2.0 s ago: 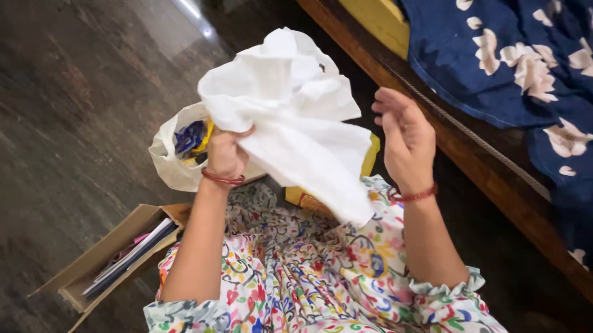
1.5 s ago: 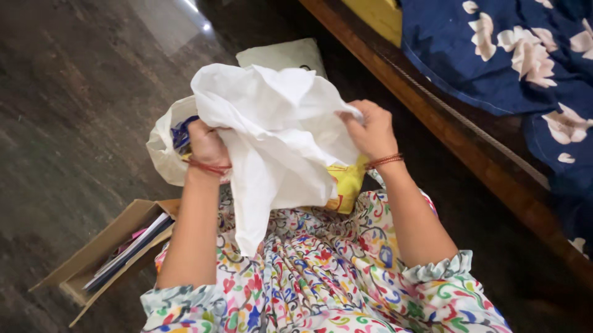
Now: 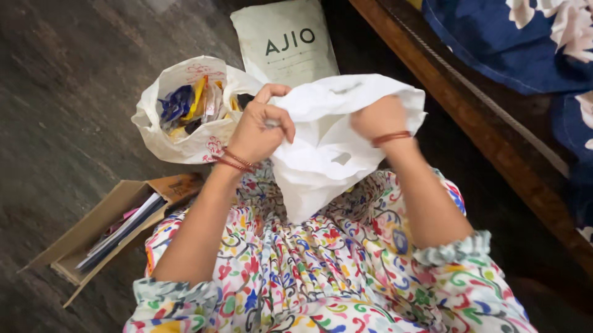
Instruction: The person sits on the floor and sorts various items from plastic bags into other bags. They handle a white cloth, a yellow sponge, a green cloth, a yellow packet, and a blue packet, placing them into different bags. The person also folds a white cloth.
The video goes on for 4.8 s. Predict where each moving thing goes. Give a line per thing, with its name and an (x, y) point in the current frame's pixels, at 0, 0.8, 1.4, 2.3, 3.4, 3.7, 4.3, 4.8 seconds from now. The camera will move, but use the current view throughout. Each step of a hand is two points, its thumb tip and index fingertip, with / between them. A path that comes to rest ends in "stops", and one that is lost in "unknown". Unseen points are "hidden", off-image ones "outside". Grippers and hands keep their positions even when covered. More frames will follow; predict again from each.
white cloth bag: (334, 139) (306, 165) (288, 182) (288, 182) (288, 182) (278, 185) (289, 174) (309, 175)
crumpled clear plastic wrapper: hidden (369, 116) (321, 115) (224, 96) (199, 108) (198, 124) stops
cream plastic bag with red print: (195, 111) (195, 111) (195, 111) (190, 119) (185, 124) (197, 120) stops
left hand: (280, 130)/(294, 126) (287, 211)/(295, 194) (202, 147)/(198, 124) (192, 124)/(188, 114) (212, 141)/(209, 126) (234, 179)/(234, 170) (254, 195)/(243, 165) (256, 168)/(252, 158)
right hand: (359, 110)/(360, 109) (392, 65)/(362, 98) (311, 69)/(305, 67) (244, 97)/(247, 82) (292, 190)/(275, 194) (296, 160)/(287, 159) (299, 144)/(298, 131) (371, 157)/(364, 123)

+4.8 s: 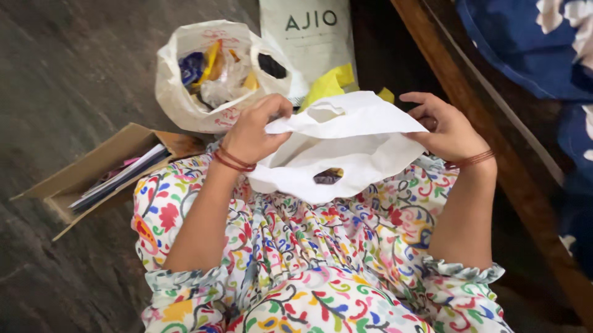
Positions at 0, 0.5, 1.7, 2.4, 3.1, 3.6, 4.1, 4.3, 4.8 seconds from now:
white cloth bag: (335, 146) (350, 153) (291, 172) (302, 159) (299, 165) (301, 146) (250, 104) (248, 107) (261, 103)
yellow bag of colourful cloths: (335, 85) (335, 85) (342, 108) (380, 105) (368, 146) (385, 135) (360, 138) (361, 139) (379, 140)
left hand: (286, 130)/(285, 119) (294, 142)/(310, 113) (246, 173)/(247, 124) (265, 168)/(282, 123) (259, 168)/(283, 136) (264, 154)/(267, 89) (177, 98)/(182, 77) (178, 101)/(189, 81) (203, 84)/(203, 71)
right hand: (403, 134)/(400, 98) (434, 133)/(435, 107) (362, 93)/(358, 88) (351, 128)/(355, 124) (353, 163)/(367, 149) (356, 155)/(366, 146) (337, 174)/(335, 167) (332, 170)/(326, 165) (347, 166)/(363, 150)

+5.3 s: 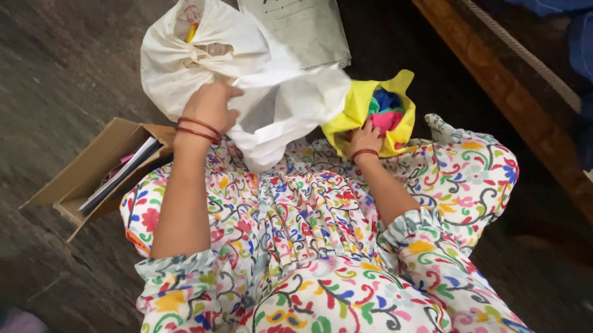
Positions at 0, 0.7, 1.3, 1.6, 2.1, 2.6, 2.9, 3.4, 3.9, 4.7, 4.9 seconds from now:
white cloth bag: (283, 109) (300, 108) (302, 120) (296, 129) (303, 117) (251, 138) (318, 117) (355, 88) (311, 88) (254, 53) (267, 73)
yellow bag of colourful cloths: (372, 114) (384, 96) (388, 79) (382, 80) (398, 10) stops
left hand: (236, 112)/(241, 93) (257, 148)/(263, 85) (253, 171)/(273, 106) (253, 168)/(273, 114) (255, 123)/(279, 96) (189, 74)/(219, 16) (217, 71)/(246, 64) (299, 112)/(296, 93) (261, 110)/(257, 90) (188, 70)/(163, 45) (186, 56)/(169, 40)
right hand: (344, 144)/(359, 125) (341, 137)/(354, 129) (367, 93)/(418, 72) (394, 75)/(427, 84) (362, 90)/(368, 62) (329, 107)/(328, 94) (382, 65)/(395, 55) (446, 58)/(440, 63) (483, 58)/(430, 59) (350, 68)/(352, 50) (384, 56)/(385, 26)

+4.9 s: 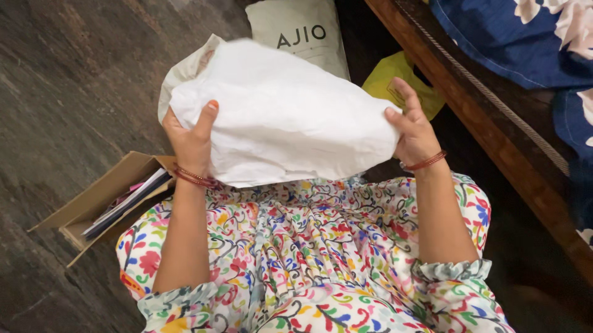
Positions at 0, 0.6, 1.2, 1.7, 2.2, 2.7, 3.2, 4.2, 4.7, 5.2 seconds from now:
white cloth bag: (283, 118) (286, 105) (348, 166) (321, 128) (305, 133) (337, 176) (314, 99) (315, 141) (318, 138) (329, 140)
left hand: (215, 102)/(201, 87) (237, 136)/(225, 113) (315, 189)/(303, 123) (284, 143)/(291, 119) (275, 130)/(271, 118) (250, 136)/(262, 107) (205, 129)/(266, 100) (289, 150)/(276, 118) (298, 167)/(292, 122) (290, 164)/(305, 144)
right hand: (387, 110)/(388, 84) (374, 136)/(379, 103) (381, 129)/(381, 120) (421, 73)/(376, 61) (336, 158)/(329, 121) (366, 135)/(359, 117) (370, 124)/(373, 131) (338, 166)/(341, 112) (339, 139)/(342, 109) (355, 119)/(358, 106)

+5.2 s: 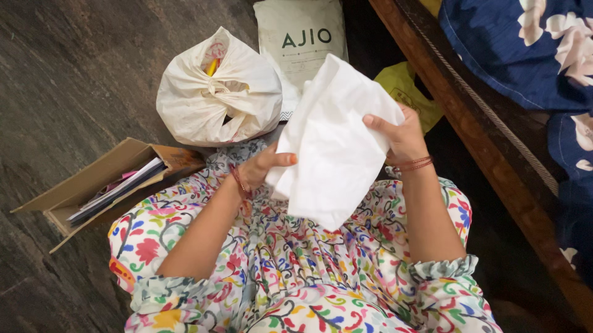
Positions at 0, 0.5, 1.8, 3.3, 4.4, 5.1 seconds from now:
white cloth bag: (335, 141) (331, 150) (341, 175) (360, 153) (319, 160) (254, 118)
left hand: (296, 161)/(311, 143) (293, 148)/(300, 126) (316, 172)/(306, 150) (289, 140)/(302, 133) (269, 99)/(272, 89) (205, 130)/(192, 119)
right hand: (363, 123)/(366, 110) (378, 139)/(372, 119) (356, 117)/(357, 125) (438, 110)/(429, 109) (409, 212)/(414, 196) (361, 111)/(332, 117)

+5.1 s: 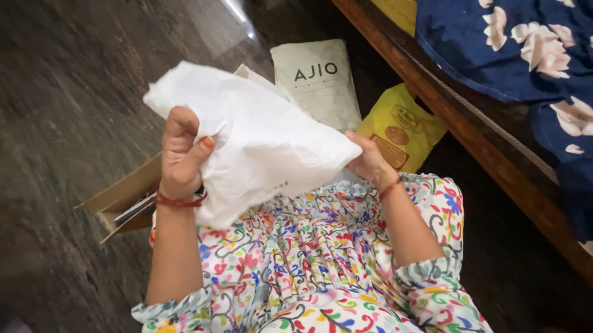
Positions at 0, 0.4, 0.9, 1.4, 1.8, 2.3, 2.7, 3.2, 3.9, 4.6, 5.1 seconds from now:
white cloth bag: (255, 139) (265, 152) (318, 150) (330, 155) (322, 140) (327, 148) (334, 162) (331, 171) (312, 167) (323, 148) (317, 139)
left hand: (210, 141)/(200, 133) (211, 157)/(214, 147) (242, 118)/(233, 123) (269, 152)/(261, 128) (256, 149)/(256, 132) (256, 151)/(253, 133) (266, 174)/(260, 150) (283, 149)/(284, 149) (282, 184)/(289, 150) (248, 144)/(247, 131) (201, 126)/(208, 132)
right hand: (353, 132)/(329, 140) (355, 143)/(335, 160) (394, 143)/(386, 139) (397, 162)/(401, 137) (402, 153)/(404, 136) (399, 157)/(404, 137) (399, 159)/(402, 152) (382, 168)/(386, 171) (397, 131)/(375, 132) (389, 123)/(380, 117) (422, 132)/(427, 124)

